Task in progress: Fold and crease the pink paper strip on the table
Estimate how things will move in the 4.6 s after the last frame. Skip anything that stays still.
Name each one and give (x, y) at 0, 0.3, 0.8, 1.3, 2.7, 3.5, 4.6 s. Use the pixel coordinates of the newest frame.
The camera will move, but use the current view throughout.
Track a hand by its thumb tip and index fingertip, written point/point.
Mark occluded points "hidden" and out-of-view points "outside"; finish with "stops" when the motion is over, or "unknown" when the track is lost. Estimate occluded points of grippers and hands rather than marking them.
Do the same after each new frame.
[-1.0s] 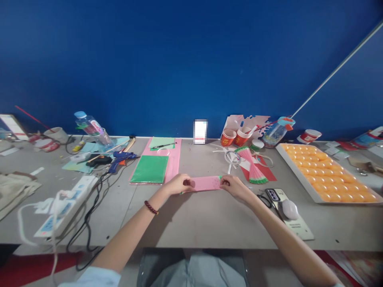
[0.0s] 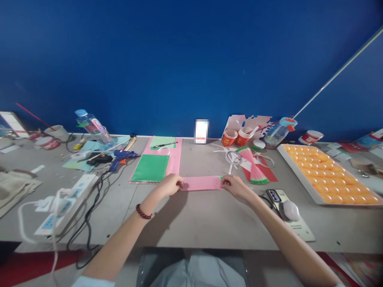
left hand: (179, 188)/(183, 190) (179, 188)/(183, 191) (176, 187)/(185, 190) (182, 199)/(188, 198) (195, 206)/(200, 190) (200, 208)/(202, 192) (181, 192)/(186, 191)
right hand: (223, 186)/(222, 187) (223, 186)/(223, 187) (223, 185)/(222, 187) (225, 191)/(221, 194) (217, 205)/(211, 190) (211, 205)/(206, 191) (227, 193)/(218, 191)

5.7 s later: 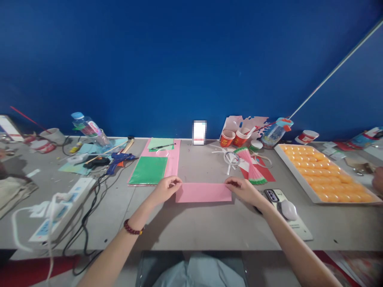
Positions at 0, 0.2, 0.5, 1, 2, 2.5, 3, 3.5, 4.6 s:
pink paper strip with green ends: (203, 192) (204, 200) (204, 199) (211, 205) (201, 186) stops
left hand: (181, 184)/(182, 188) (184, 193)/(182, 194) (184, 190)/(184, 194) (197, 175)/(203, 172) (189, 191)/(190, 192) (183, 191)/(186, 189) (178, 189)/(180, 190) (176, 189)/(182, 188) (176, 185)/(180, 187)
right hand: (227, 186)/(225, 188) (226, 189)/(224, 192) (226, 191)/(224, 193) (212, 193)/(211, 197) (216, 191)/(213, 187) (223, 188)/(219, 189) (221, 189)/(218, 189) (224, 191)/(220, 190) (223, 186)/(221, 187)

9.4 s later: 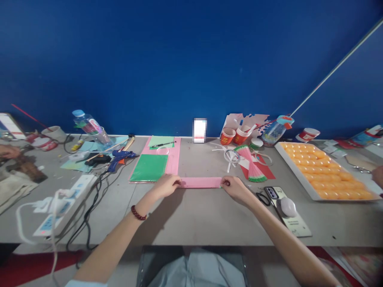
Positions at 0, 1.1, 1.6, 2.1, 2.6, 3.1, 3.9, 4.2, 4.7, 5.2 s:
left hand: (181, 185)/(182, 187) (178, 187)/(180, 186) (178, 186)/(179, 186) (176, 184)/(181, 185) (178, 187)/(184, 190) (183, 198)/(190, 187) (191, 203)/(194, 187) (193, 203)/(196, 190) (197, 205)/(199, 189) (198, 204)/(201, 188)
right hand: (224, 185)/(222, 186) (224, 185)/(222, 186) (224, 185)/(222, 186) (224, 185)/(222, 187) (222, 188)/(219, 189) (219, 196)/(212, 187) (214, 202)/(210, 188) (212, 202)/(206, 186) (211, 201)/(206, 188) (207, 204)/(202, 188)

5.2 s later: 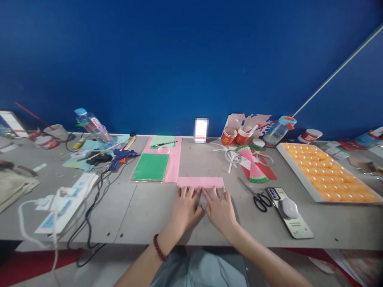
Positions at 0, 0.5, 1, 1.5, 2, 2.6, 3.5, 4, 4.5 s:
pink paper strip with green ends: (200, 183) (201, 183) (200, 183) (200, 183) (207, 172) (207, 188) (205, 184) stops
left hand: (199, 205)/(202, 188) (198, 203)/(198, 187) (180, 187)/(185, 188) (181, 184)/(185, 185) (206, 201)/(208, 195) (189, 194)/(194, 193) (184, 187)/(187, 187) (182, 187)/(186, 188) (183, 181)/(186, 183)
right hand: (208, 204)/(203, 188) (209, 203)/(205, 187) (222, 190)/(217, 189) (216, 187)/(216, 188) (207, 187)/(208, 186) (214, 193)/(212, 191) (226, 188)/(224, 188) (224, 187)/(221, 188) (224, 183)/(223, 185)

